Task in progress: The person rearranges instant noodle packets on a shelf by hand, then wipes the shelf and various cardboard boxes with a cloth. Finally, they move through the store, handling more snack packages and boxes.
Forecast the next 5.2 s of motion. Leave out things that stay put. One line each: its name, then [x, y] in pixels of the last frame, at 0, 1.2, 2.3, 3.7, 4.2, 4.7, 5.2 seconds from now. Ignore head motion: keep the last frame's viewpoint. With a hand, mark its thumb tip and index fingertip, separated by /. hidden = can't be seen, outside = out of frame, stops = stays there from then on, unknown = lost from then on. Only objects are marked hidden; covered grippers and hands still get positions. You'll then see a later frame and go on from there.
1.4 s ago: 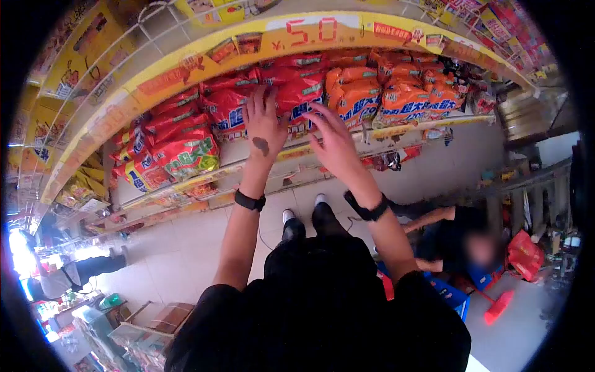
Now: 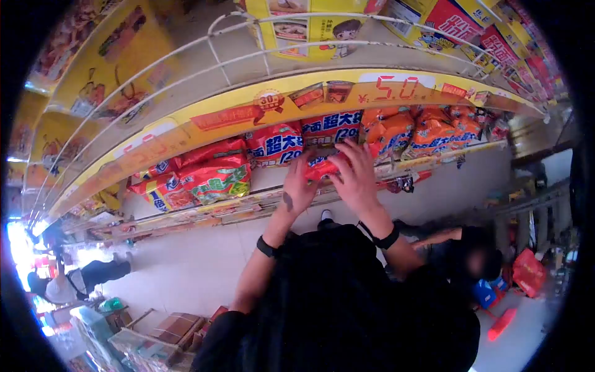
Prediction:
red noodle packet with blue lettering: [330, 165] [334, 136] stops
left hand: [319, 173]/[307, 146] [328, 176]/[330, 144] [271, 207]/[270, 185] [228, 201]/[215, 175] [216, 208]/[192, 189] [220, 178]/[197, 161] [218, 195]/[204, 186]
right hand: [334, 171]/[331, 155] [368, 176]/[361, 164] [308, 198]/[294, 190] [262, 199]/[239, 178] [224, 183]/[202, 159] [275, 153]/[268, 125] [258, 176]/[251, 146]

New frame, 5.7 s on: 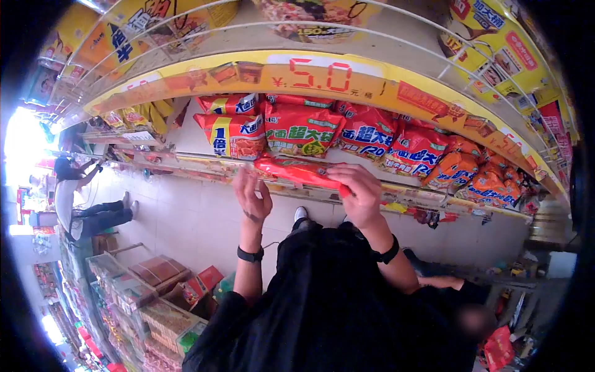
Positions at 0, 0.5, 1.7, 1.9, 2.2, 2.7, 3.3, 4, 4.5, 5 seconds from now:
red and green noodle packet: [299, 174] [371, 149] [371, 170] [370, 171] [334, 161] [287, 144] [291, 146] stops
red and green noodle packet: [300, 130] [300, 130] [306, 143] [308, 131] [298, 120] stops
left hand: [260, 179]/[252, 169] [311, 181]/[319, 157] [295, 143]/[302, 126] [294, 128]/[300, 104] [269, 150]/[261, 129] [257, 147]/[249, 129] [236, 152]/[209, 135] [240, 152]/[214, 137] [245, 156]/[221, 140] [235, 143]/[223, 111]
right hand: [336, 181]/[331, 173] [410, 145]/[418, 140] [380, 180]/[389, 158] [382, 177]/[390, 159] [351, 165]/[359, 143] [300, 135]/[303, 117] [302, 134]/[304, 115] [301, 178]/[287, 162] [287, 183]/[279, 166] [235, 148]/[230, 125]

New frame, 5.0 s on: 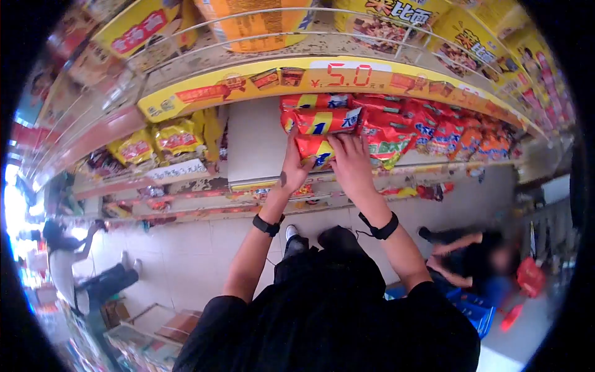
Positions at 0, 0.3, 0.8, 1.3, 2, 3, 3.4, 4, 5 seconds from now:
red noodle packet with yellow stripe: [323, 151] [319, 145] [313, 140] [317, 145] stops
red noodle packet with yellow stripe: [323, 121] [323, 121] [317, 116] [324, 118] [315, 121] [316, 120] [310, 122] [311, 122] [315, 121]
left hand: [314, 156]/[294, 125] [308, 156]/[287, 127] [296, 146]/[295, 120] [289, 142]/[284, 119] [286, 141]/[283, 121] [286, 113]/[297, 104] [276, 124]/[277, 113] [276, 119]/[278, 110] [291, 130]/[276, 113]
right hand: [336, 157]/[333, 134] [337, 143]/[331, 119] [326, 140]/[329, 110] [327, 141]/[328, 113] [327, 141]/[321, 115] [314, 126]/[314, 103] [302, 111]/[309, 97] [303, 107]/[309, 93] [313, 127]/[319, 104]

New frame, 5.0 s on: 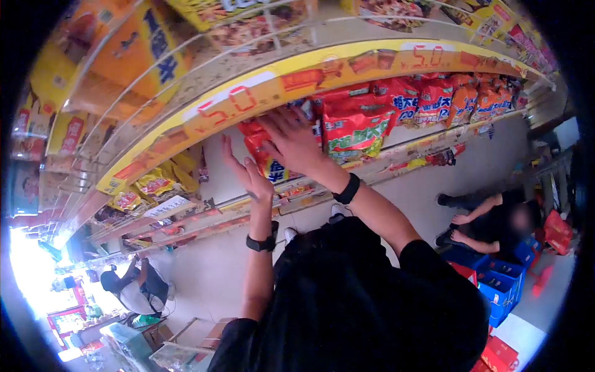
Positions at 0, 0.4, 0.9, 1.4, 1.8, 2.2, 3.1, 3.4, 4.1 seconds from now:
red noodle packet with yellow stripe: [279, 153] [293, 150] [293, 155] [285, 150] [286, 156] [286, 156] [282, 166] [289, 169] [287, 164]
red noodle packet with yellow stripe: [272, 130] [284, 127] [285, 128] [272, 124] [267, 130] [272, 134] [273, 147] [280, 149] [276, 142]
left hand: [242, 152]/[228, 136] [296, 110]/[284, 96] [293, 115]/[282, 100] [286, 169]/[256, 154] [284, 175]/[253, 149] [285, 174]/[256, 150] [257, 182]/[222, 156] [280, 162]/[266, 137] [272, 152]/[267, 134]
right hand: [268, 139]/[267, 114] [329, 103]/[333, 79] [325, 105]/[327, 83] [293, 153]/[282, 116] [274, 152]/[262, 100] [273, 151]/[267, 104] [279, 173]/[269, 132] [291, 188]/[280, 152] [285, 175]/[273, 140]

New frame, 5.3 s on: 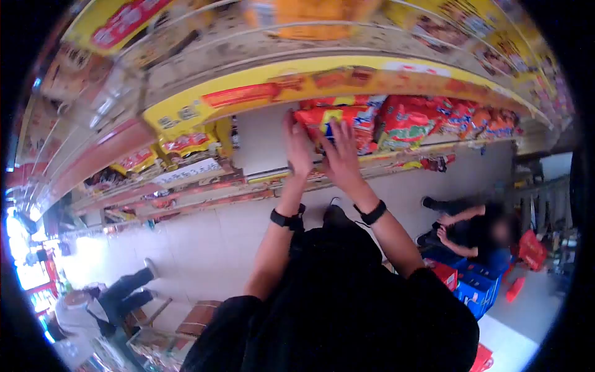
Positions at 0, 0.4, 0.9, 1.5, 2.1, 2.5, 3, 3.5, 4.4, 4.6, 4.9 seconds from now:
red noodle packet with yellow stripe: [337, 128] [349, 128] [349, 130] [344, 132] [360, 134] [345, 135] [345, 129] [352, 125] [339, 133] [337, 135] [346, 134]
red noodle packet with yellow stripe: [339, 104] [339, 104] [339, 104] [339, 104] [339, 104] [333, 105] [336, 102] [350, 99] [331, 105] [328, 107] [343, 107]
left hand: [298, 122]/[293, 107] [335, 135]/[315, 115] [321, 134]/[303, 115] [311, 133]/[301, 116] [320, 135]/[305, 119] [319, 136]/[305, 119] [325, 133]/[306, 114] [327, 134]/[307, 118] [320, 133]/[304, 115] [305, 110]/[292, 97] [305, 95]/[309, 81]
right hand: [333, 152]/[321, 127] [385, 151]/[389, 130] [413, 145]/[430, 127] [408, 135]/[417, 118] [391, 131]/[400, 109] [329, 103]/[330, 82] [331, 107]/[331, 85] [342, 127]/[346, 95] [327, 97]/[332, 73] stops

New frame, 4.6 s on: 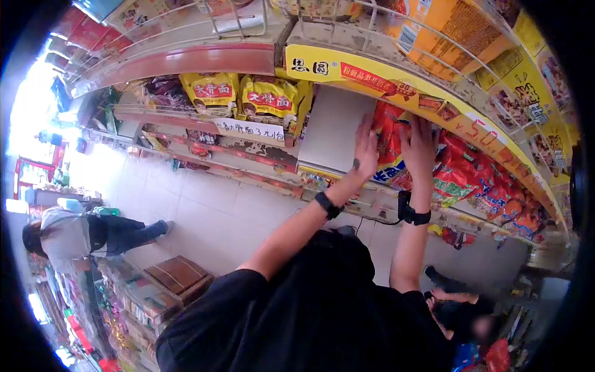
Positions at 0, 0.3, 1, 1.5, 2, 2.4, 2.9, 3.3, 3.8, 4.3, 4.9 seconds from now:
red noodle packet with yellow stripe: [393, 163] [402, 166] [408, 162] [407, 169] [399, 166] [399, 166] [399, 166] [399, 166] [399, 166] [399, 166] hidden
red noodle packet with yellow stripe: [395, 137] [407, 143] [407, 133] [402, 140] [402, 140] [402, 140] [402, 140] [402, 140] hidden hidden hidden
left hand: [376, 129]/[369, 114] [383, 117]/[389, 107] [387, 153]/[377, 135] [385, 152]/[380, 142] [335, 176]/[331, 140] [253, 126]/[242, 95] [254, 135]/[248, 102] [261, 140]/[247, 103] [214, 145]/[207, 116] [170, 140]/[164, 112] [180, 133]/[169, 115]
right hand: [402, 127]/[412, 110] [403, 128]/[413, 111] [399, 143]/[411, 123] [398, 168]/[405, 143] [392, 173]/[398, 150] [265, 119]/[256, 89] [266, 109]/[260, 84] [268, 108]/[260, 84] [205, 106]/[207, 89] [174, 106]/[171, 92] [179, 117]/[168, 101]

